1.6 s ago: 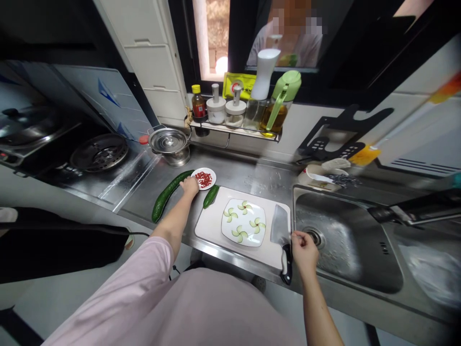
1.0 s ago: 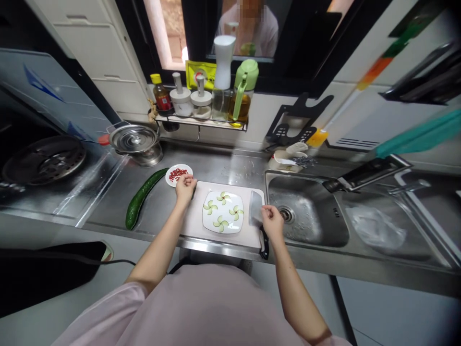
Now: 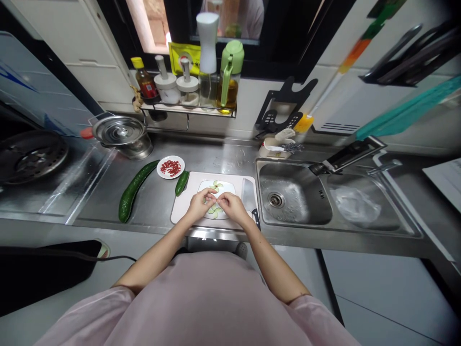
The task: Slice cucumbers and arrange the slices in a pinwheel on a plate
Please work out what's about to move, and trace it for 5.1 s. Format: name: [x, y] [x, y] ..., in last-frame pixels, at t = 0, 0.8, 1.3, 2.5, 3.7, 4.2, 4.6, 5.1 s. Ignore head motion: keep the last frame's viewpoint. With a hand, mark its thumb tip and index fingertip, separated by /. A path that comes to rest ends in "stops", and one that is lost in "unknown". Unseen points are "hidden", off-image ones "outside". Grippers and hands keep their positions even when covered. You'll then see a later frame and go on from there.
small red chili piece: [215, 196] [214, 200] [214, 209] hidden hidden [215, 210] stops
left hand: [215, 200]/[216, 193] [214, 205]/[215, 199] [210, 207]/[212, 204] [213, 208]/[213, 206] [211, 205]/[212, 203] [194, 193]/[193, 189] [182, 183]/[180, 180] [165, 172]/[166, 170]
right hand: [219, 200]/[218, 203] [217, 205]/[217, 207] [217, 209]/[218, 211] [218, 207]/[218, 208] [219, 206]/[219, 207] [245, 193]/[244, 195] [254, 193]/[255, 196] [255, 192]/[256, 195]

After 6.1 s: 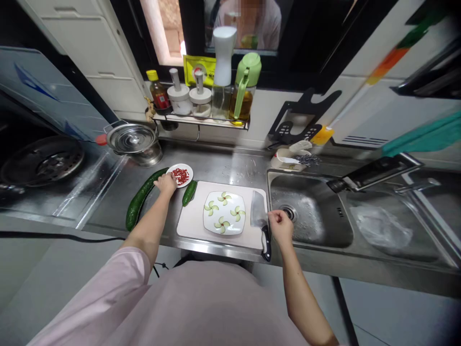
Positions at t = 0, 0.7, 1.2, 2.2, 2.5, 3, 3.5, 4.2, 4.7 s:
small red chili piece: hidden [178, 182] [213, 212] [220, 230] [217, 228] [216, 215] [211, 209] hidden hidden
left hand: [173, 176]/[173, 177] [180, 181]/[180, 181] [211, 212]/[213, 214] [216, 230]/[217, 232] [214, 228]/[216, 231] [202, 211]/[203, 207] [202, 203]/[201, 200] [207, 204]/[206, 201] [208, 205]/[206, 202]
right hand: [270, 213]/[270, 215] [267, 213]/[267, 215] [243, 218]/[243, 219] [222, 232]/[221, 236] [221, 230]/[220, 234] [218, 216]/[217, 217] [213, 208]/[212, 209] stops

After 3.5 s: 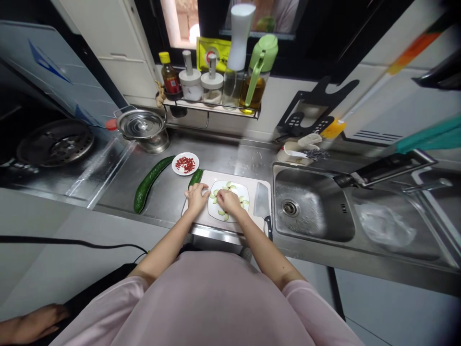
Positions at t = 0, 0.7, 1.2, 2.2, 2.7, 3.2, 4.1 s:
left hand: [209, 191]/[208, 188] [213, 192]/[212, 190] [214, 193]/[213, 190] [214, 194]/[213, 190] [214, 193]/[213, 190] [212, 192]/[211, 189] [204, 200]/[202, 197]
right hand: [219, 196]/[218, 198] [218, 195]/[218, 197] [218, 195]/[218, 197] [219, 194]/[219, 195] [219, 194]/[220, 195] [218, 194]/[219, 195] [266, 195]/[264, 196]

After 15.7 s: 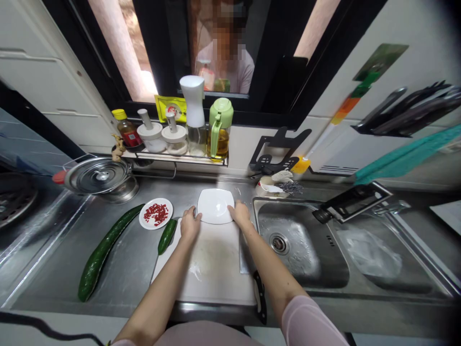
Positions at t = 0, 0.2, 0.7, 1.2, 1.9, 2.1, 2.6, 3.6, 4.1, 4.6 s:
black-handled cleaver: [250, 269] [250, 269] [250, 269] [247, 266] [243, 272] [243, 271] [240, 268] [210, 267] [206, 268] [205, 268]
short cucumber piece: [167, 235] [167, 235] [167, 235] [167, 235] [192, 267] [196, 272] stops
left hand: [199, 213]/[195, 207] [192, 225]/[191, 220] [173, 235]/[166, 222] [170, 235]/[169, 221] [193, 270]/[199, 252] [195, 274]/[202, 256] [194, 275]/[202, 258] [197, 274]/[202, 261] stops
right hand: [229, 206]/[236, 203] [237, 217]/[240, 214] [250, 269]/[256, 262] [250, 273]/[256, 262] [248, 277]/[251, 274] [247, 278]/[249, 273] [247, 279]/[246, 272] [219, 281]/[219, 277] [216, 283]/[216, 279] [217, 284]/[216, 279]

